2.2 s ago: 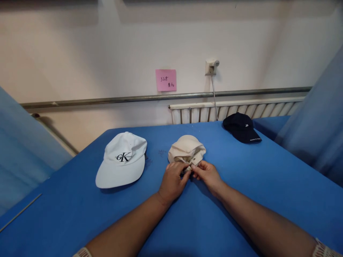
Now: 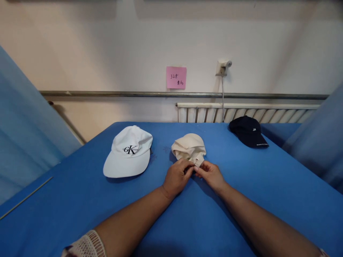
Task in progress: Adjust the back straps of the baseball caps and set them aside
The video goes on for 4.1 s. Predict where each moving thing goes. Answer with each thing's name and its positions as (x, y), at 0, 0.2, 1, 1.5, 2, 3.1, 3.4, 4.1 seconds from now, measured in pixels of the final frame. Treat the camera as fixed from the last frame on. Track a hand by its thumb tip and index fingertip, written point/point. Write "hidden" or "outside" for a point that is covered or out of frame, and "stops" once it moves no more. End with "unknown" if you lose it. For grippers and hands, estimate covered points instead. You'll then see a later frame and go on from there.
left hand: (193, 168)/(195, 167) (192, 168)/(195, 167) (190, 167)/(192, 162) (189, 167)/(191, 159) (191, 169)/(194, 165) (196, 169)/(195, 165) (195, 168)/(195, 165) (194, 168)/(196, 161)
right hand: (194, 167)/(195, 168) (194, 166)/(195, 168) (194, 167)/(192, 168) (192, 173)/(189, 165) (201, 162)/(201, 159) (201, 165)/(200, 159) (200, 167)/(199, 158) (200, 164)/(200, 160)

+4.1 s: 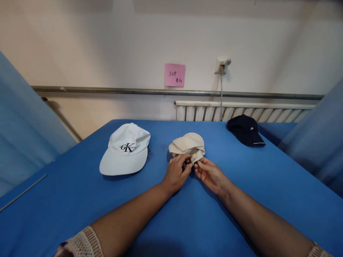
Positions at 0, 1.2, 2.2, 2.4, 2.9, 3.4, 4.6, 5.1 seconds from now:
left hand: (191, 166)/(194, 159) (194, 169)/(195, 164) (194, 165)/(191, 170) (193, 165)/(191, 169) (195, 166)/(193, 169) (192, 166)/(189, 171) (195, 165)/(195, 162) (194, 164)/(194, 163)
right hand: (197, 162)/(197, 158) (198, 162)/(201, 163) (197, 164)/(201, 165) (196, 164)/(200, 165) (197, 164)/(200, 163) (194, 167)/(197, 165) (198, 162)/(201, 162) (198, 163)/(201, 163)

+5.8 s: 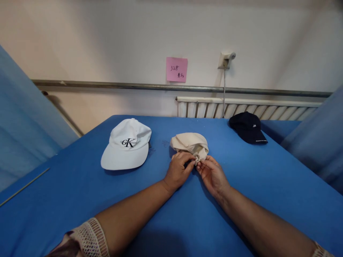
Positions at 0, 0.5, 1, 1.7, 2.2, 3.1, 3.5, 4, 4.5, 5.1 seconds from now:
left hand: (195, 163)/(197, 160) (193, 163)/(197, 159) (190, 160)/(192, 157) (189, 163)/(194, 161) (192, 165)/(197, 162) (196, 166)/(199, 163) (191, 159)/(193, 157) (188, 165)/(192, 163) (191, 164)/(194, 162) (191, 164)/(193, 167)
right hand: (201, 160)/(204, 159) (200, 159)/(203, 158) (198, 159)/(198, 160) (205, 153)/(205, 156) (202, 156)/(201, 153) (204, 155)/(203, 155) (200, 156)/(199, 156) (200, 161)/(201, 157) (197, 160)/(197, 157) (198, 160)/(198, 156)

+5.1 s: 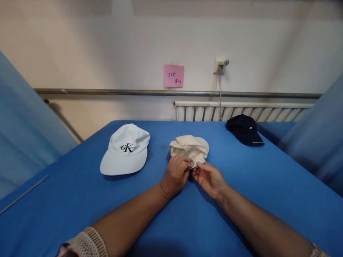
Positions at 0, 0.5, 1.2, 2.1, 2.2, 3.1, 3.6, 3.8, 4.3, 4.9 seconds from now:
beige baseball cap: (190, 148) (191, 150) (193, 150) (197, 152) (198, 152) (198, 158) stops
left hand: (189, 167)/(191, 170) (187, 168)/(192, 168) (187, 170)/(195, 168) (182, 157)/(182, 155) (184, 159)/(184, 153) (187, 163)/(186, 160) (180, 156)/(181, 158) (178, 156)/(179, 158) (191, 177)/(191, 168) (189, 175)/(189, 174)

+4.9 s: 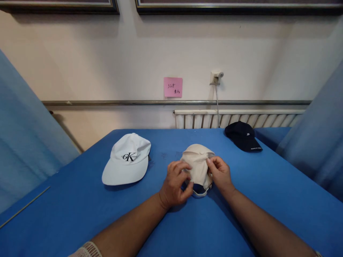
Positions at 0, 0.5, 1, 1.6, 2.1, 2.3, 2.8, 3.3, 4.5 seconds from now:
beige baseball cap: (198, 166) (196, 167) (192, 167) (188, 165) (188, 165) (188, 165) (188, 163) (188, 167) (196, 169)
left hand: (191, 183)/(191, 182) (185, 170)/(184, 172) (176, 163)/(176, 165) (172, 163)/(170, 162) (179, 168)/(178, 168) (179, 169)/(179, 170) (178, 167)/(178, 168) (175, 166)/(176, 167) (172, 165)/(175, 158)
right hand: (207, 160)/(209, 166) (203, 166)/(205, 170) (211, 161)/(210, 164) (202, 164)/(203, 161) (201, 164)/(201, 162) (200, 163)/(200, 163) (199, 161)/(198, 159) (203, 164)/(203, 165) (214, 160)/(214, 159)

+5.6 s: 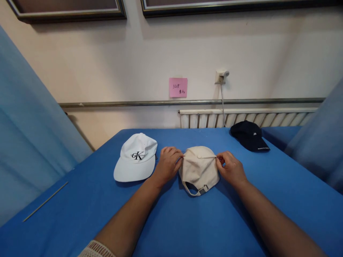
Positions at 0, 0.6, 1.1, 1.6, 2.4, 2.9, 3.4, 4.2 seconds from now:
beige baseball cap: (200, 168) (191, 171) (193, 171) (194, 170) (192, 171) (193, 170) (243, 157) (293, 171)
left hand: (182, 159)/(185, 158) (174, 164)/(173, 165) (183, 176)/(181, 174) (185, 177)/(184, 175) (179, 172)/(179, 175) (175, 170)/(173, 173) (183, 173)/(183, 174) (187, 182)/(188, 183)
right hand: (218, 159)/(217, 158) (207, 171)/(208, 172) (207, 170)/(208, 171) (207, 170)/(208, 171) (218, 158)/(220, 158) (218, 159)/(219, 162) (280, 177)/(280, 177) (323, 204)/(333, 204)

